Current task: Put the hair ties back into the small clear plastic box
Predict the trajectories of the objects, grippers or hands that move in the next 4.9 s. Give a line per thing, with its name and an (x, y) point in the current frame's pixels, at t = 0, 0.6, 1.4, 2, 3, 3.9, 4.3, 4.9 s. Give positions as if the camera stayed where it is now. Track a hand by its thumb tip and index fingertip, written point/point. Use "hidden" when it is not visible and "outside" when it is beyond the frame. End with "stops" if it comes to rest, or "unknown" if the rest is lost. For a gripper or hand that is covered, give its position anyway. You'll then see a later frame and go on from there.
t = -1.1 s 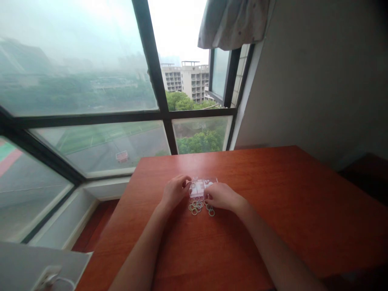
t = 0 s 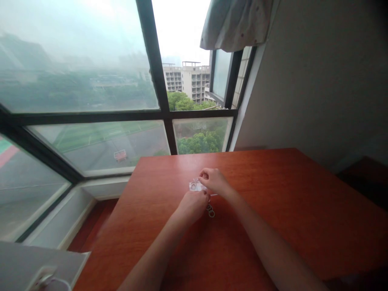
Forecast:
pink hair tie: (207, 199) (206, 198) (191, 183) hidden hidden hidden hidden hidden
pink hair tie: (202, 200) (202, 200) (202, 200) (204, 200) (203, 200) (202, 182) hidden hidden
pink hair tie: (192, 201) (192, 201) (192, 201) (192, 201) hidden hidden (201, 199) (196, 182)
left hand: (203, 200)/(205, 203) (203, 198)/(204, 199) (189, 185)/(190, 185) (191, 188)/(192, 188) (191, 197)/(192, 199) unknown
right hand: (201, 179)/(200, 179) (205, 179)/(204, 180) (211, 187)/(209, 188) (208, 200)/(204, 201) (206, 204)/(205, 204) (203, 184)/(201, 183) (208, 186)/(206, 186) (206, 204)/(203, 205)

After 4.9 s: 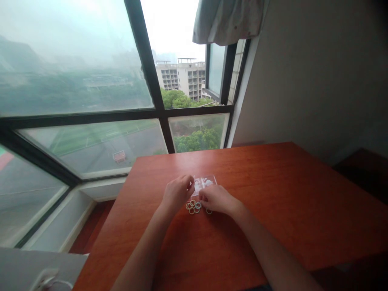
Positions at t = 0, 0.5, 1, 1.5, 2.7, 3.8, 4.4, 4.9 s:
light blue hair tie: (209, 211) (209, 211) (209, 211) (209, 211) (209, 211) (207, 208) (201, 194) (201, 188)
pink hair tie: (199, 198) (200, 197) (201, 180) (199, 178) hidden hidden hidden hidden
left hand: (191, 184)/(192, 185) (194, 183)/(195, 181) (183, 192)/(184, 195) (184, 201)/(187, 202) (188, 189)/(191, 190) (185, 191)/(187, 193) (188, 194)/(190, 195) (192, 199)/(193, 202)
right hand: (204, 201)/(201, 203) (204, 202)/(202, 202) (203, 183)/(202, 183) (200, 180)/(199, 178) (206, 181)/(204, 181) (209, 207)/(206, 207) (206, 197)/(202, 199) (203, 190)/(202, 191)

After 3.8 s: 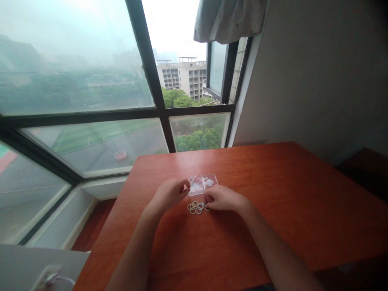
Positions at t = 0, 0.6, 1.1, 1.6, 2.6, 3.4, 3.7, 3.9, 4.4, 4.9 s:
light blue hair tie: (207, 208) (202, 193) (202, 188) hidden hidden hidden hidden hidden hidden hidden
light blue hair tie: (199, 211) (199, 211) (199, 211) (199, 211) (199, 211) (199, 211) (199, 211) (199, 210) (199, 208) (190, 189)
light blue hair tie: (201, 206) (201, 206) (201, 206) (200, 205) (185, 186) hidden hidden hidden hidden hidden
left hand: (186, 190)/(187, 193) (189, 194)/(191, 194) (192, 198)/(194, 202) (198, 207)/(200, 209) (183, 187)/(184, 191) (189, 197)/(192, 200) (196, 204)/(199, 204) (198, 203)/(198, 205) (197, 204)/(197, 205) (188, 189)/(189, 191)
right hand: (210, 206)/(206, 206) (206, 197)/(202, 198) (203, 189)/(202, 190) (203, 187)/(201, 187) (196, 188)/(195, 189) (211, 201)/(207, 203) (209, 202)/(209, 203) (209, 203)/(207, 205) (209, 205)/(206, 205) (209, 206)/(207, 209)

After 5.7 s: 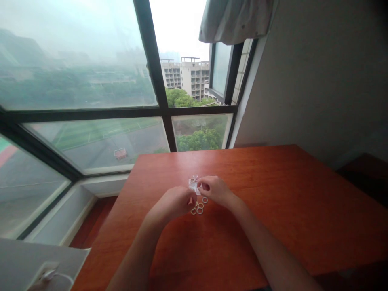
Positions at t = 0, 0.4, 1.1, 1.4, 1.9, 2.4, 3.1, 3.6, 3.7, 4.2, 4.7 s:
green hair tie: hidden hidden (194, 207) (194, 207) (194, 207) (194, 207) (192, 206) (192, 195) (193, 190) (192, 190) hidden
light blue hair tie: (205, 200) (205, 200) (205, 200) (206, 199) (205, 198) (193, 186) hidden hidden hidden hidden hidden
left hand: (190, 203)/(192, 207) (199, 207)/(202, 209) (189, 191)/(190, 194) (189, 189)/(191, 190) (188, 189)/(189, 190) (187, 200)/(189, 204) (187, 208)/(189, 212) (190, 198)/(191, 201) (190, 192)/(190, 194) (187, 191)/(187, 193) (186, 207)/(187, 210)
right hand: (201, 189)/(199, 189) (197, 190)/(195, 189) (210, 194)/(207, 194) (210, 201)/(206, 202) (208, 202)/(205, 202) (195, 188)/(193, 188) (204, 187)/(201, 187) (207, 187)/(206, 189) (208, 188)/(206, 189) (207, 192)/(204, 193) (206, 205)/(204, 208)

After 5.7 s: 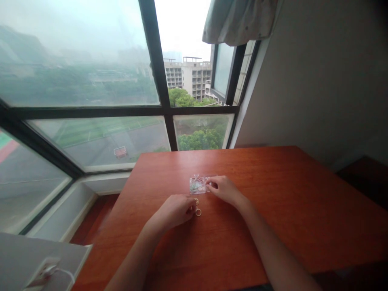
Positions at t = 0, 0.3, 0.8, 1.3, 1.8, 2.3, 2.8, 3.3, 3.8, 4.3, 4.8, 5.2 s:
yellow hair tie: (198, 213) (198, 213) (198, 213) (198, 213) (198, 213) (199, 211) (201, 210) (201, 185) hidden hidden hidden hidden
yellow hair tie: (193, 208) (195, 193) (200, 184) hidden hidden hidden hidden hidden hidden hidden hidden hidden
yellow hair tie: (196, 201) (196, 201) (196, 201) (196, 200) (202, 200) (203, 185) hidden hidden hidden hidden hidden hidden
yellow hair tie: hidden hidden (195, 201) (196, 201) (202, 203) (203, 201) (203, 201) (203, 201) (202, 201) (203, 187) hidden hidden
left hand: (190, 209)/(190, 213) (192, 196)/(193, 198) (196, 185)/(197, 188) (188, 200)/(190, 204) (189, 213)/(192, 215) (192, 216)/(196, 218) (198, 212)/(196, 217) (197, 187)/(195, 190) (189, 187)/(191, 189) (186, 184)/(188, 185) (189, 182)/(187, 181) (195, 192)/(193, 174)
right hand: (208, 186)/(206, 187) (212, 185)/(210, 186) (212, 186)/(209, 187) (200, 201)/(195, 202) (205, 203)/(203, 205) (204, 187)/(202, 188) (209, 184)/(207, 185) (212, 193)/(207, 195) (207, 204)/(203, 205) (205, 189)/(203, 189) (212, 182)/(210, 179) (218, 193)/(212, 174)

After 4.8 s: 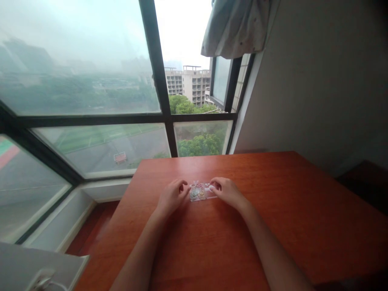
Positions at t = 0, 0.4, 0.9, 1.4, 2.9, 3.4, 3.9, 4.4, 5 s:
small clear plastic box: (199, 192) (201, 191) (203, 192) (206, 193) (206, 193) (206, 193) (206, 193) (204, 191) (237, 174)
left hand: (189, 189)/(188, 187) (195, 199)/(193, 181) (199, 203)/(197, 183) (202, 204)/(201, 185) (204, 204)/(200, 185) (205, 205)/(200, 186) (203, 205)/(201, 186) (201, 200)/(198, 184) (201, 198)/(201, 190)
right hand: (212, 189)/(210, 186) (218, 200)/(212, 181) (212, 197)/(208, 176) (204, 201)/(199, 182) (206, 203)/(198, 187) (206, 204)/(199, 187) (207, 204)/(199, 188) (203, 202)/(202, 185) (233, 180)/(240, 167)

